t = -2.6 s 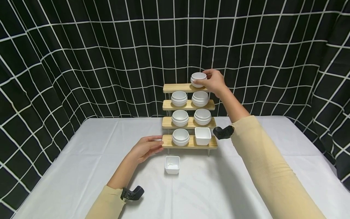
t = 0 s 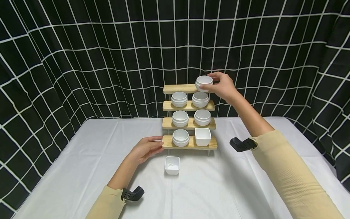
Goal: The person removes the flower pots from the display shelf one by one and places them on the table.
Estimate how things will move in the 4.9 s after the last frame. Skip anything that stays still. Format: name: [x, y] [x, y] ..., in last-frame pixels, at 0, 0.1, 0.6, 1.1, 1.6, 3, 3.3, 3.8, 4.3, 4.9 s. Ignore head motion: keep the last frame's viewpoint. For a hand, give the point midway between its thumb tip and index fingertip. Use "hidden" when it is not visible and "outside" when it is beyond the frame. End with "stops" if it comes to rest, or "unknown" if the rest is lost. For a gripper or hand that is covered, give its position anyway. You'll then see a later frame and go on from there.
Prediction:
round white ceramic flower pot: [204, 83] [204, 84] [203, 87] [202, 91] [202, 95] [204, 115] [205, 119] [206, 128] [206, 134] [204, 142]
right hand: [209, 84] [209, 84] [209, 87] [207, 91] [207, 95] [209, 113] [210, 118] [211, 125] [211, 130] [209, 138]

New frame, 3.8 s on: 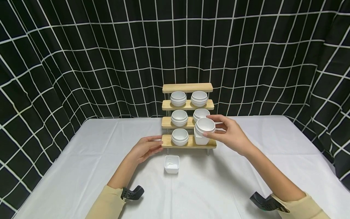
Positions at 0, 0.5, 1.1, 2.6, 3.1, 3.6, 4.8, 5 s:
round white ceramic flower pot: [205, 127] [205, 133] [203, 140] [197, 152] [195, 157] [194, 159] [193, 164] [193, 165]
right hand: [210, 124] [210, 129] [208, 136] [203, 148] [200, 152] [200, 154] [199, 159] [199, 159]

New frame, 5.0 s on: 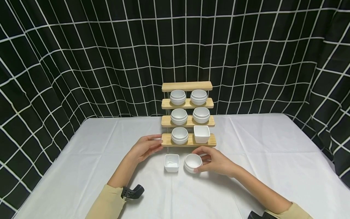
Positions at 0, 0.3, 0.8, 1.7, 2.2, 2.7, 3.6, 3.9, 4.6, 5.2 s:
right hand: [199, 157] [199, 158] [199, 157] [201, 152] [203, 150] [205, 147] [207, 143] [207, 141] [203, 131] [200, 122]

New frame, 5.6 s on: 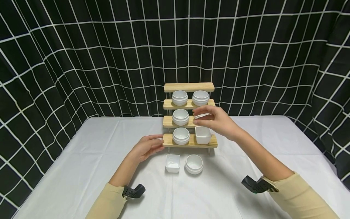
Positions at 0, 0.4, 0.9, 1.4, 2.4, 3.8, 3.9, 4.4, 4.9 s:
right hand: [200, 117] [200, 111] [198, 103] [196, 98] [189, 97] [186, 96] stops

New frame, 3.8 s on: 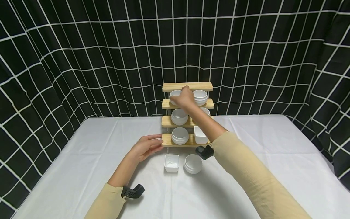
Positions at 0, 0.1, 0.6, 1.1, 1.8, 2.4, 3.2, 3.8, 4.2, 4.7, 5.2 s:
round white ceramic flower pot: [177, 97] [177, 97] [176, 98] [175, 97] [175, 97] [175, 97] [180, 100] [185, 102] [189, 105] [195, 107] [202, 110]
right hand: [184, 95] [185, 96] [184, 96] [183, 95] [182, 95] [183, 95] [186, 97] [192, 99] [195, 102] [200, 105] [206, 107]

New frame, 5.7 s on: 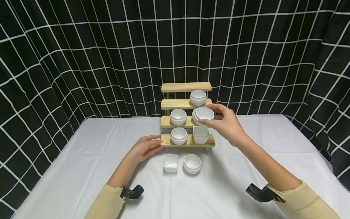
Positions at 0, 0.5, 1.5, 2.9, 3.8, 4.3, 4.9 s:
round white ceramic flower pot: [205, 116] [207, 122] [213, 133] [216, 146] [215, 151] [215, 155] [215, 160]
right hand: [208, 113] [211, 118] [216, 127] [218, 139] [218, 144] [217, 148] [216, 152]

